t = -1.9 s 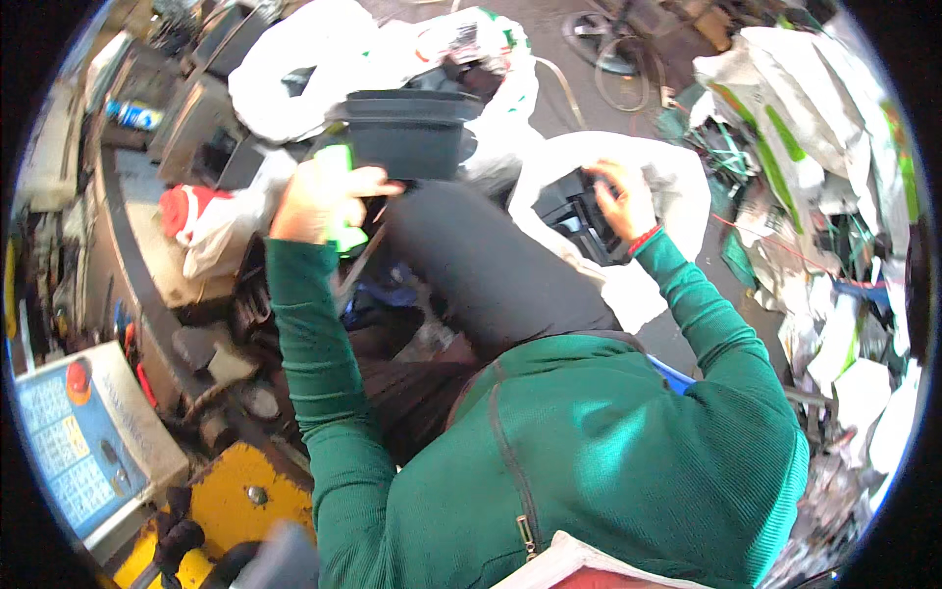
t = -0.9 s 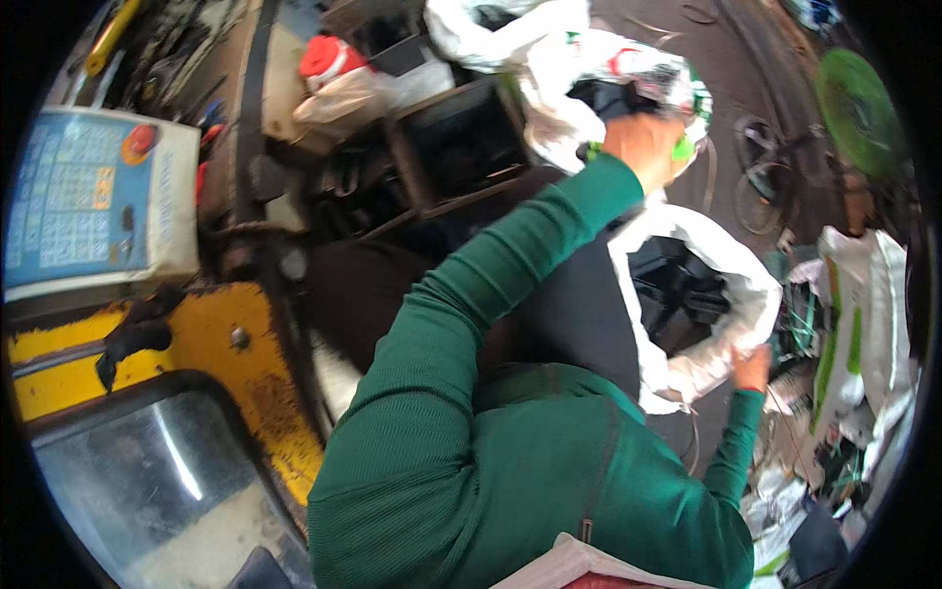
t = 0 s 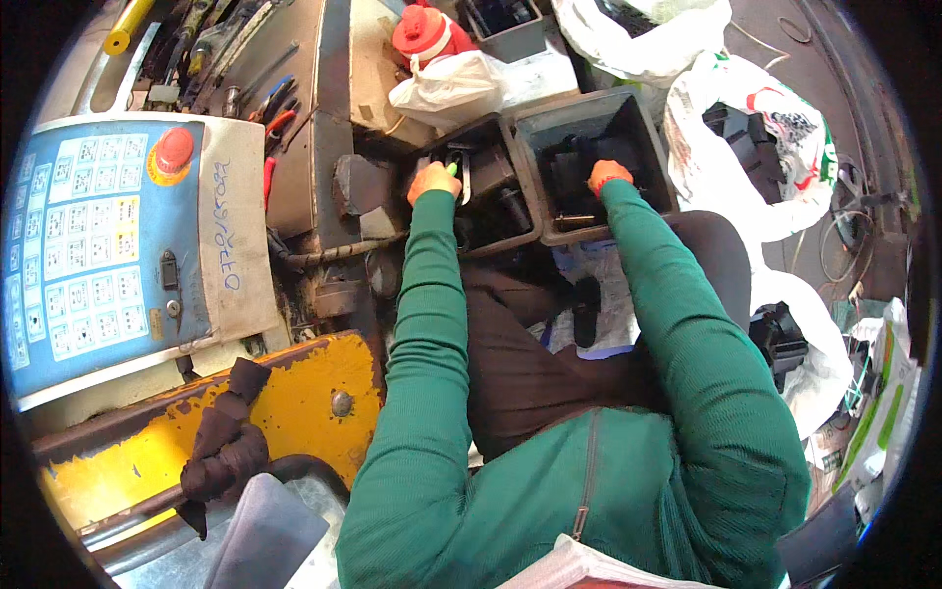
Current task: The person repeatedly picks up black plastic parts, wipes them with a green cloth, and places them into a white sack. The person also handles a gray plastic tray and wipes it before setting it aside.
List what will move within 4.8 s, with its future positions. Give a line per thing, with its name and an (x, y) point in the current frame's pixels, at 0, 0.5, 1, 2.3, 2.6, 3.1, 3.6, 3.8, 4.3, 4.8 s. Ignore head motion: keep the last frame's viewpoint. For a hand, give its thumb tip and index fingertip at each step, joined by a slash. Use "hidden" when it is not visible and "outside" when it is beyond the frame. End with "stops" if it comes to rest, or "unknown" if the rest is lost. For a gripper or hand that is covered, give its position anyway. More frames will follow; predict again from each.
green utility knife: (449, 169) (422, 157) (794, 299) (471, 155) (406, 158) (389, 181) (378, 181) (562, 200) (582, 123) (472, 186)
black plastic sleeve: (458, 172) (458, 160) (796, 339) hidden hidden hidden hidden hidden hidden hidden
black plastic sleeve: (577, 169) (568, 174) (815, 369) hidden hidden hidden hidden hidden hidden hidden
black plastic sleeve: hidden hidden hidden (604, 191) (723, 173) hidden hidden hidden hidden hidden
black plastic sleeve: hidden hidden hidden (441, 169) (461, 148) (442, 169) (433, 158) (644, 192) hidden hidden
black plastic sleeve: hidden hidden hidden hidden hidden hidden (491, 155) (792, 290) hidden hidden
left hand: (454, 180)/(442, 174) (440, 157)/(428, 146) (777, 314)/(790, 307) (479, 162)/(468, 141) (439, 145)/(416, 136) (416, 159)/(397, 158) (408, 158)/(392, 154) (604, 181)/(596, 158) (587, 149)/(571, 134) (473, 204)/(463, 187)
right hand: (595, 177)/(603, 173) (586, 168)/(588, 166) (836, 373)/(840, 367) (618, 176)/(619, 164) (771, 205)/(762, 165) (667, 254)/(655, 221) (518, 187)/(517, 177) (809, 265)/(813, 254) (743, 256)/(740, 232) (580, 221)/(579, 215)

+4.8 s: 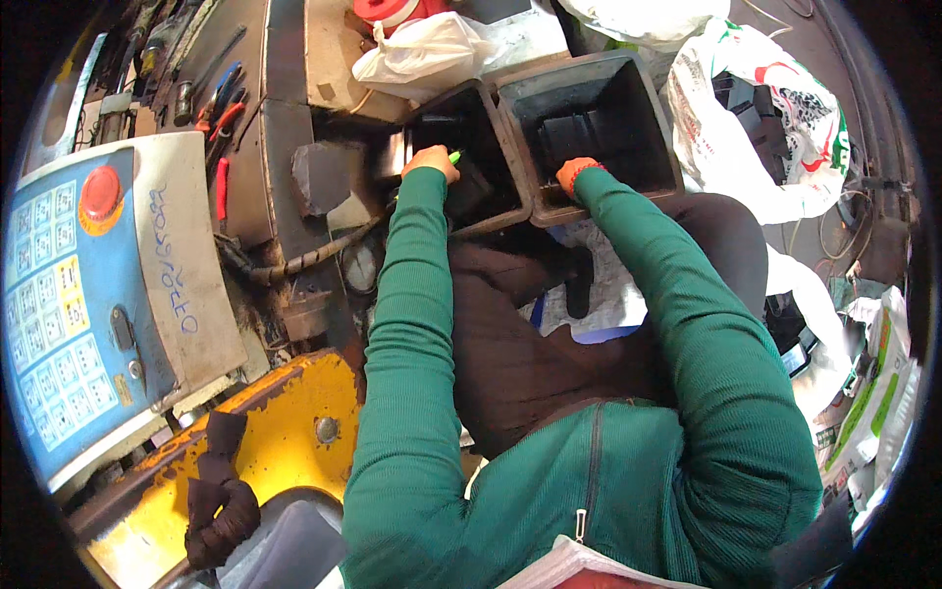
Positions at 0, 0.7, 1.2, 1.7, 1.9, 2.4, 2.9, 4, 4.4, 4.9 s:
green utility knife: (450, 158) (813, 249) (417, 128) (362, 138) (353, 140) (383, 117) (383, 119) (82, 443) (212, 587) (685, 258)
white woven sack: (802, 331) (802, 331) (802, 331) (802, 331) (802, 331) (802, 331) (802, 331) (765, 330) (762, 336) (748, 320)
yellow sliding machine door: (243, 493) (243, 493) (243, 493) (243, 493) (243, 493) (243, 493) (243, 493) (245, 519) (315, 576) hidden
black plastic sleeve: (464, 191) (818, 311) hidden hidden hidden hidden hidden hidden hidden hidden
black plastic sleeve: (567, 144) (824, 366) hidden hidden hidden hidden hidden hidden hidden hidden
black plastic sleeve: hidden hidden hidden (573, 147) (563, 151) (569, 145) (719, 99) hidden hidden hidden
left hand: (452, 177)/(442, 159) (795, 272)/(811, 251) (442, 96)/(442, 92) (385, 103)/(384, 98) (377, 101)/(374, 96) (405, 90)/(404, 87) (408, 94)/(405, 90) (110, 523)/(114, 533) (155, 587)/outside (734, 236)/(726, 230)
right hand: (571, 190)/(569, 183) (832, 377)/(847, 357) (583, 100)/(569, 82) (573, 152)/(568, 117) (563, 153)/(562, 122) (578, 186)/(577, 162) (735, 141)/(740, 85) (743, 404)/(736, 401) (747, 421)/(744, 419) (792, 410)/(791, 404)

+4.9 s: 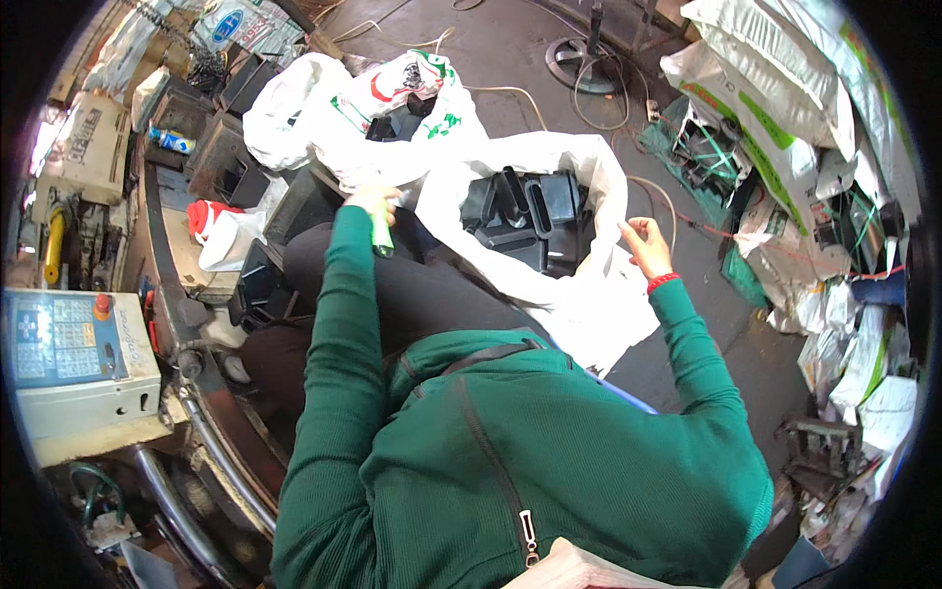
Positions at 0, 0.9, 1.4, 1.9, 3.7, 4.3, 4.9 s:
green utility knife: (381, 231) (228, 209) (85, 199) outside outside outside (128, 536)
white woven sack: (533, 228) (535, 222) (504, 188) stops
black plastic sleeve: hidden hidden hidden hidden (205, 417) (296, 238) (303, 246)
black plastic sleeve: hidden hidden hidden hidden (195, 484) (266, 270) (264, 263)
left hand: (393, 191)/(394, 194) (415, 205)/(410, 198) (105, 206)/(97, 216) (127, 568)/(131, 570) unknown
right hand: (622, 226)/(630, 228) (636, 186)/(635, 188) (428, 117)/(416, 98) (311, 295)/(300, 295) (182, 393)/(184, 413) (293, 207)/(283, 214) (293, 213)/(287, 208)

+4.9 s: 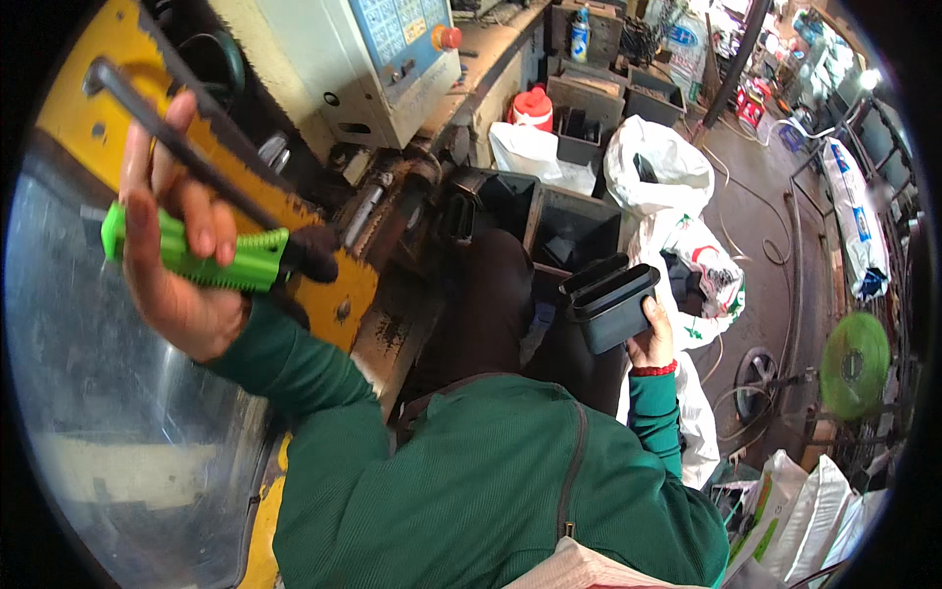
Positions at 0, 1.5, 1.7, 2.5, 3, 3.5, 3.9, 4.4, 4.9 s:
green utility knife: (199, 250) (556, 277) (551, 295) (551, 289) (589, 314) (559, 227) (638, 105) (522, 202) (552, 278)
yellow sliding machine door: (162, 353) (229, 203) stops
black plastic sleeve: (615, 309) (575, 330) (602, 336) (610, 351) (624, 312) (659, 296) (630, 309) (616, 294) (617, 298)
black plastic sleeve: (593, 278) (593, 280) (600, 276) (587, 293) (577, 298) (565, 304) stops
thin black plastic sprue: hidden (582, 341) (606, 347) (618, 339) (615, 303) (603, 238) (664, 102) hidden hidden
left hand: (130, 198)/(152, 110) (572, 285)/(565, 280) (576, 279)/(571, 283) (566, 306)/(572, 286) (610, 327)/(623, 304) (585, 214)/(583, 217) (648, 112)/(646, 88) (542, 196)/(542, 206) (573, 308)/(583, 292)
right hand: (649, 302)/(637, 276) (644, 355)/(675, 338) (628, 352)/(627, 335) (649, 333)/(620, 312) (641, 307)/(640, 294) (697, 291)/(674, 261) (664, 298)/(642, 281) (633, 283)/(626, 267) (627, 292)/(620, 287)

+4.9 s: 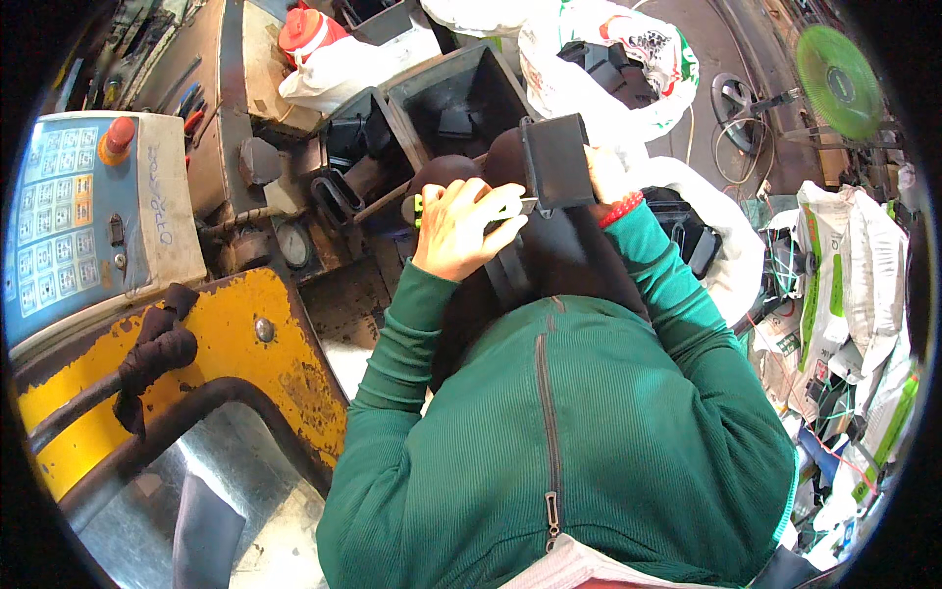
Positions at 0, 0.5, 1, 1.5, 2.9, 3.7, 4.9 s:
green utility knife: (468, 211) (472, 186) (464, 166) (459, 206) (462, 183) (488, 182) (537, 177)
black plastic sleeve: (558, 162) (554, 163) (556, 168) (531, 183) (543, 186) (553, 184) (549, 148)
left hand: (517, 223)/(514, 197) (520, 197)/(515, 177) (513, 169)/(505, 156) (489, 211)/(466, 181) (504, 184)/(502, 177) (519, 203)/(512, 174) (557, 178)/(536, 168)
right hand: (566, 149)/(552, 145) (555, 157)/(547, 156) (553, 169)/(542, 160) (528, 174)/(512, 161) (577, 192)/(552, 158) (582, 193)/(567, 159) (550, 181)/(555, 139)

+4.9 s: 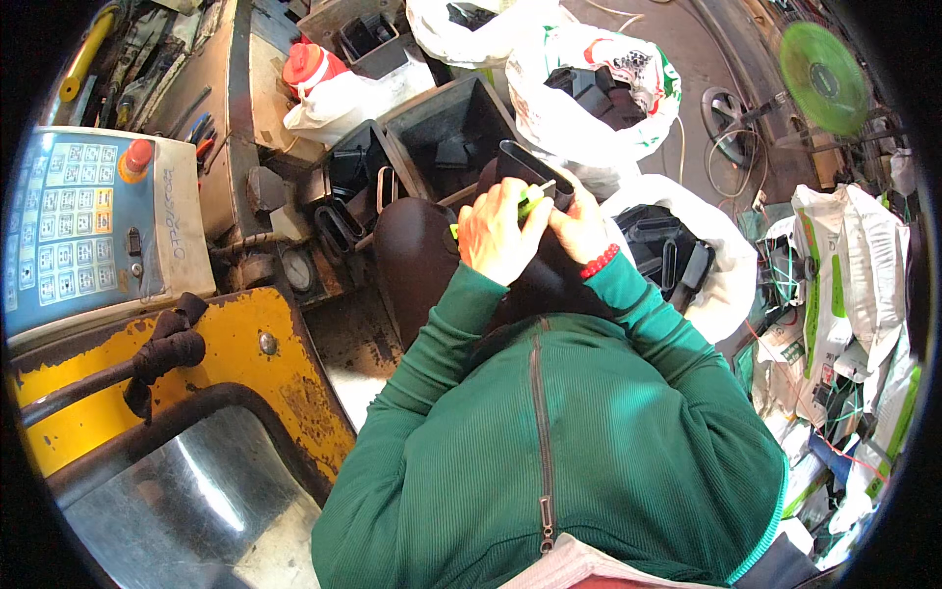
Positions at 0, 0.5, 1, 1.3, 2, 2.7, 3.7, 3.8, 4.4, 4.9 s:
green utility knife: (521, 202) (485, 189) (384, 186) (376, 218) (382, 204) (329, 208) (307, 188) (317, 194) (334, 183) (335, 206)
black plastic sleeve: (533, 174) (534, 184) (559, 158) (621, 100) hidden hidden hidden hidden hidden hidden
black plastic sleeve: hidden hidden hidden hidden hidden (318, 189) (321, 187) (323, 188) (361, 178) (367, 186)
left hand: (539, 202)/(520, 193) (513, 182)/(488, 182) (391, 162)/(398, 174) (351, 178)/(371, 179) (373, 160)/(384, 166) (343, 218)/(338, 223) (322, 190)/(303, 186) (331, 200)/(310, 198) (345, 186)/(330, 194) (337, 222)/(327, 216)
right hand: (535, 205)/(539, 165) (537, 210)/(538, 170) (568, 187)/(567, 148) (600, 158)/(616, 100) (556, 120)/(553, 103) (469, 269)/(461, 256) (438, 274)/(437, 260) stops

